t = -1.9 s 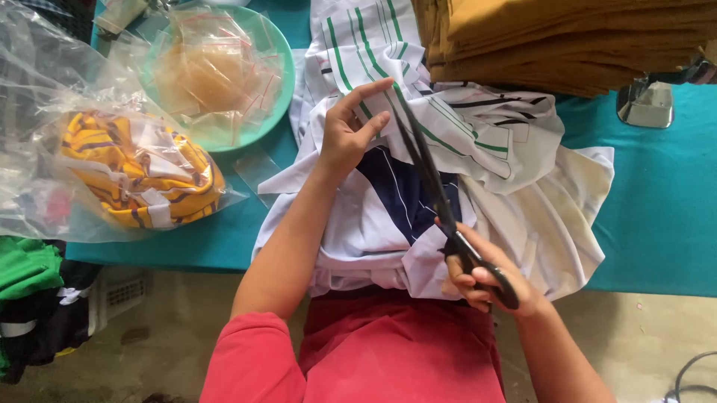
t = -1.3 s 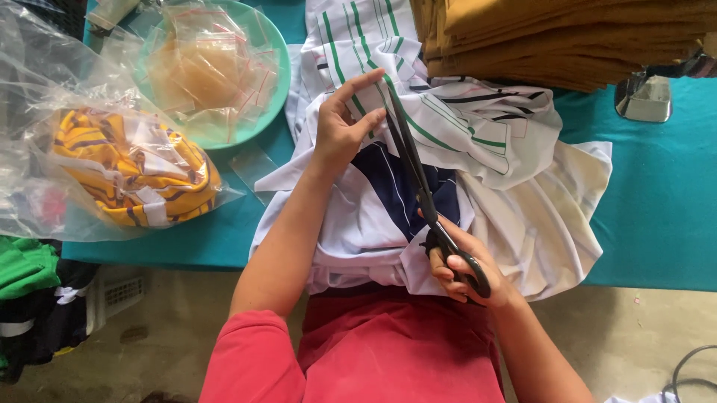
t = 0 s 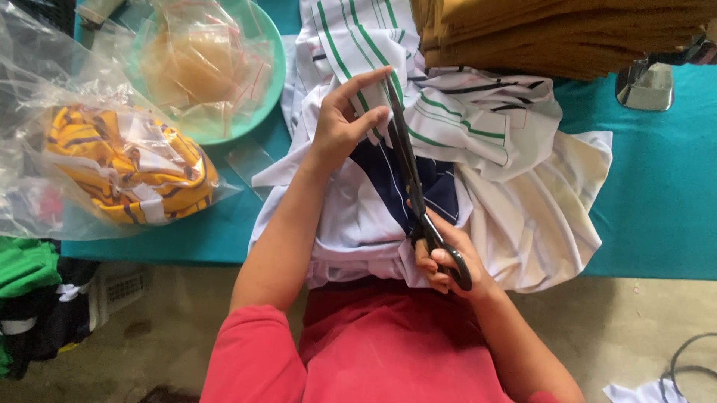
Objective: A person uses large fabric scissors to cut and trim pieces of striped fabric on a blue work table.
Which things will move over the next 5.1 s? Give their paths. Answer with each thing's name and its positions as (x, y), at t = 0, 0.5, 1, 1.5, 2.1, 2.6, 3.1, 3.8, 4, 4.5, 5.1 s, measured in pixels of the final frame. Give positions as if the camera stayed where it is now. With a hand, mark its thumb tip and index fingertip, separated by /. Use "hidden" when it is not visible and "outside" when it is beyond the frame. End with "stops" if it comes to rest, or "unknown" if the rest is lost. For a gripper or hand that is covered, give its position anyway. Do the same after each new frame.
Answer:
large black fabric scissors: (416, 198) (414, 197) (416, 193) (416, 193) (413, 194) (411, 195) (410, 188) (411, 193) (435, 211) (435, 65) (399, 58)
white fabric piece with green stripes: (370, 67) (370, 65) (369, 62) (369, 63) (367, 60) (367, 63) (372, 69) (374, 72) (372, 69) (369, 74) (382, 86)
left hand: (389, 109)/(390, 72) (389, 110)/(390, 74) (388, 106)/(387, 70) (384, 106)/(381, 69) (379, 97)/(379, 68) (389, 115)/(379, 66) (395, 134)/(372, 56) (394, 130)/(375, 60) (336, 72)/(343, 47) (385, 114)/(396, 75) (348, 92)/(345, 54)
right hand: (433, 253)/(413, 203) (430, 253)/(409, 202) (431, 249)/(411, 199) (432, 249)/(412, 200) (428, 250)/(408, 200) (424, 252)/(407, 202) (418, 244)/(407, 194) (412, 245)/(410, 194) (437, 266)/(435, 199) (438, 135)/(461, 77) (432, 112)/(434, 61)

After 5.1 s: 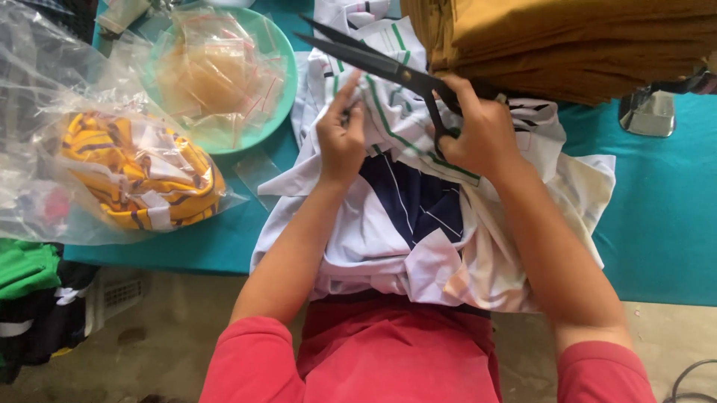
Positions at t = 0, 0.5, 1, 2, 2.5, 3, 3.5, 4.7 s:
large black fabric scissors: (409, 77) (446, 69) (433, 86) (441, 82) (456, 76) (444, 83) stops
white fabric piece with green stripes: (392, 103) (388, 87) (378, 80) (388, 86) (388, 84) (384, 86) stops
left hand: (358, 108)/(357, 72) (392, 126)/(368, 71) (394, 126)/(404, 100) (382, 117)/(374, 81) (387, 116)/(390, 92) (399, 132)/(412, 105) (401, 134)/(414, 126) (399, 125)/(409, 119)
right hand: (439, 129)/(443, 82) (468, 117)/(480, 72) (420, 132)/(447, 90) (435, 128)/(466, 90) (451, 128)/(486, 85) (459, 129)/(473, 90) (459, 133)/(468, 92) (452, 134)/(469, 90)

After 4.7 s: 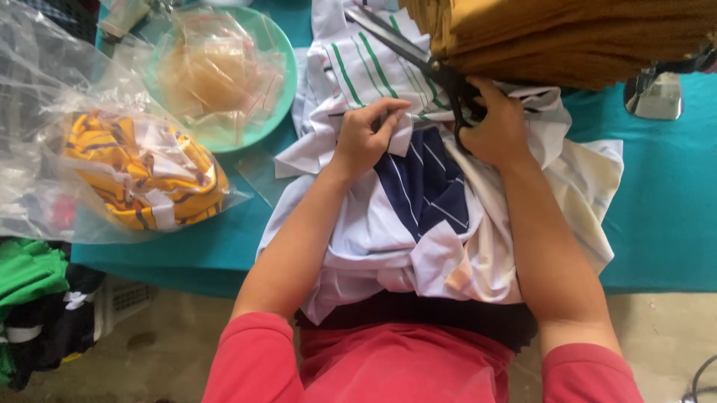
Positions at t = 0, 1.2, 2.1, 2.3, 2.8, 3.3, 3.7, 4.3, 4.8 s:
large black fabric scissors: (441, 73) (437, 73) (504, 24) (489, 117) (526, 50) (516, 51) (534, 106) (475, 162) (491, 213)
white fabric piece with green stripes: (381, 76) (379, 77) (401, 66) (407, 98) (404, 78) (391, 60) (395, 74) (395, 84) (396, 68)
left hand: (399, 115)/(409, 109) (401, 113)/(411, 103) (402, 92)/(418, 73) (396, 174)/(422, 150) (418, 117)/(428, 98) (440, 74)/(468, 63) (420, 133)/(445, 119) (428, 127)/(438, 105) (434, 104)/(442, 69)
right hand: (454, 124)/(469, 78) (456, 119)/(467, 78) (507, 100)/(536, 33) (479, 171)/(503, 130) (507, 126)/(550, 72) (506, 104)/(545, 63) (512, 173)/(540, 125) (464, 230)/(465, 175) (515, 274)/(480, 210)

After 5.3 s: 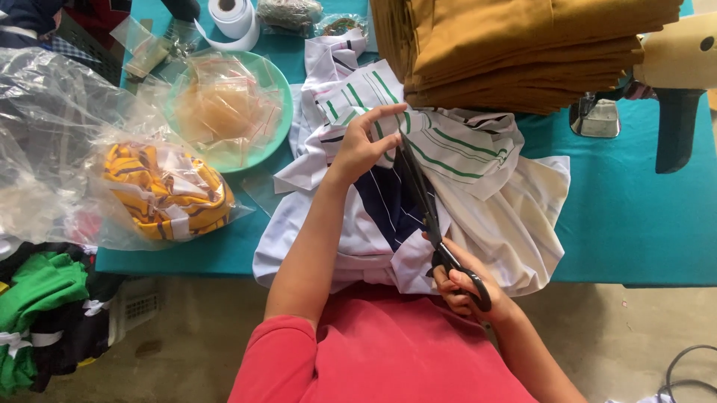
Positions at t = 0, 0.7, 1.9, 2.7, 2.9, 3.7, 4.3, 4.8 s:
large black fabric scissors: (434, 229) (429, 214) (424, 205) (422, 210) (421, 210) (417, 211) (415, 202) (415, 203)
left hand: (401, 137)/(406, 101) (399, 134)/(397, 100) (412, 162)/(399, 94) (395, 130)/(387, 96) (380, 121)/(383, 109) (385, 131)/(375, 101) (399, 153)/(376, 90) (399, 160)/(373, 90)
right hand: (452, 271)/(429, 232) (446, 253)/(424, 220) (428, 251)/(420, 219) (423, 258)/(417, 222) (423, 258)/(416, 222) (442, 247)/(411, 209) (439, 242)/(409, 204) (435, 244)/(411, 208)

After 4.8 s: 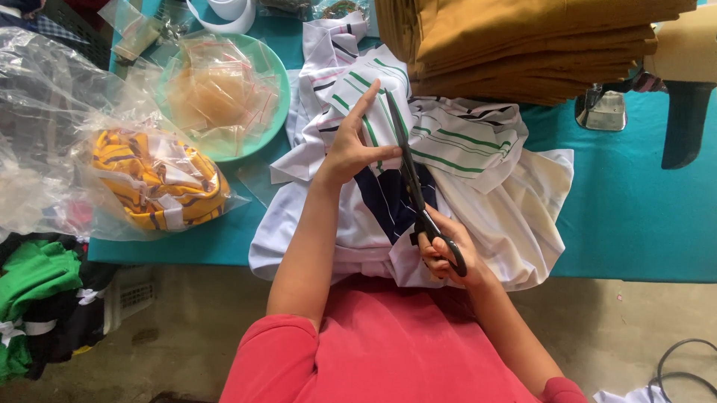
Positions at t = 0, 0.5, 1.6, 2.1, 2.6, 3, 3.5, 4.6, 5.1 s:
white fabric piece with green stripes: (378, 103) (378, 107) (383, 109) (385, 111) (383, 114) (383, 115) (385, 118) stops
left hand: (401, 152)/(376, 78) (403, 155)/(378, 79) (400, 135)/(383, 83) (395, 131)/(375, 77) (399, 149)/(373, 79) (401, 155)/(372, 80) (399, 149)/(376, 85) (401, 163)/(374, 86) (402, 160)/(377, 86)
right hand: (437, 240)/(413, 201) (425, 243)/(412, 203) (423, 245)/(416, 205) (426, 246)/(415, 206) (426, 247)/(410, 202) (420, 245)/(411, 204) (416, 246)/(411, 207) (416, 245)/(409, 202) (411, 250)/(409, 208)

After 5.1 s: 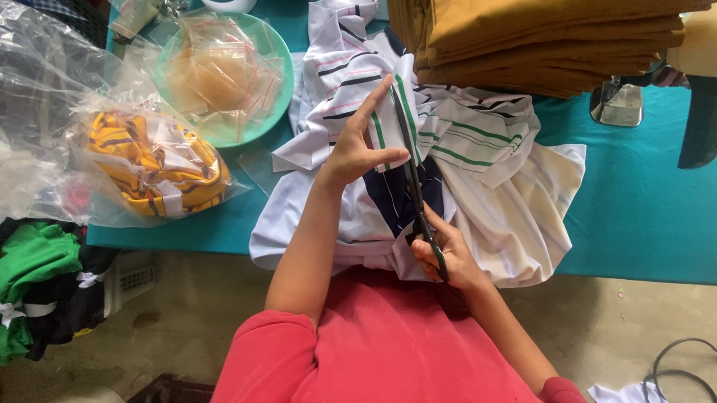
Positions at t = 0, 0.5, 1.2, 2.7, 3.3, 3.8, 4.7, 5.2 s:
large black fabric scissors: (417, 188) (414, 191) (417, 188) (411, 184) (412, 183) (413, 184) (429, 165) (453, 135)
white fabric piece with green stripes: (394, 112) (390, 113) (392, 116) (396, 124) (401, 129) (401, 131) (415, 155) (407, 149)
left hand: (409, 153)/(386, 75) (395, 121)/(382, 72) (407, 147)/(380, 72) (379, 115)/(391, 108) (389, 130)/(399, 122) (393, 126)/(401, 121) (417, 157)/(416, 158) (408, 164)/(402, 167)
right hand: (414, 245)/(413, 202) (420, 245)/(415, 203) (419, 246)/(414, 197) (411, 244)/(408, 197) (412, 242)/(407, 191) (405, 239)/(406, 194) (418, 212)/(429, 160) (467, 188)/(467, 154)

